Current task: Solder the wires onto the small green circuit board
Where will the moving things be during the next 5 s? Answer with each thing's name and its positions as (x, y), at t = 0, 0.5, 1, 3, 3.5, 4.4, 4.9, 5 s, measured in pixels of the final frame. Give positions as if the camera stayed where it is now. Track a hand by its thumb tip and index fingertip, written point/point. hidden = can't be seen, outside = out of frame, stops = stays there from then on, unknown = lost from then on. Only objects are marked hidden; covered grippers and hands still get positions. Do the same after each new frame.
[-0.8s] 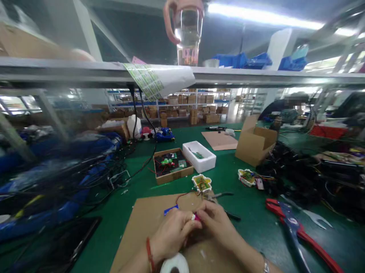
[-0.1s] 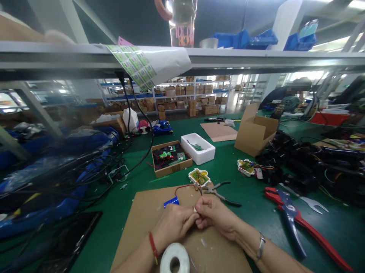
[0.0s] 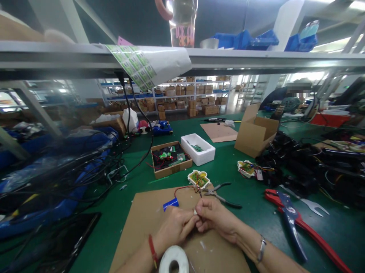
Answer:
green circuit board in white housing: (198, 179) (198, 179) (198, 179) (198, 179) (198, 179) (187, 200) (188, 209) (187, 218)
small pink and white wired connector: (196, 212) (197, 210) (195, 212) (193, 211) (181, 231) (160, 222) (148, 217) (148, 217)
small blue battery with wires: (171, 204) (171, 204) (171, 204) (171, 204) (175, 205) (161, 199) (153, 196) (153, 196)
left hand: (197, 220)/(194, 228) (194, 211)/(190, 220) (198, 216)/(192, 225) unknown
right hand: (195, 208)/(199, 213) (199, 205)/(201, 210) (197, 209)/(201, 214) (199, 211)/(196, 217) (184, 226)/(185, 226) (192, 210)/(191, 208) (194, 207)/(188, 203) (193, 210)/(190, 208)

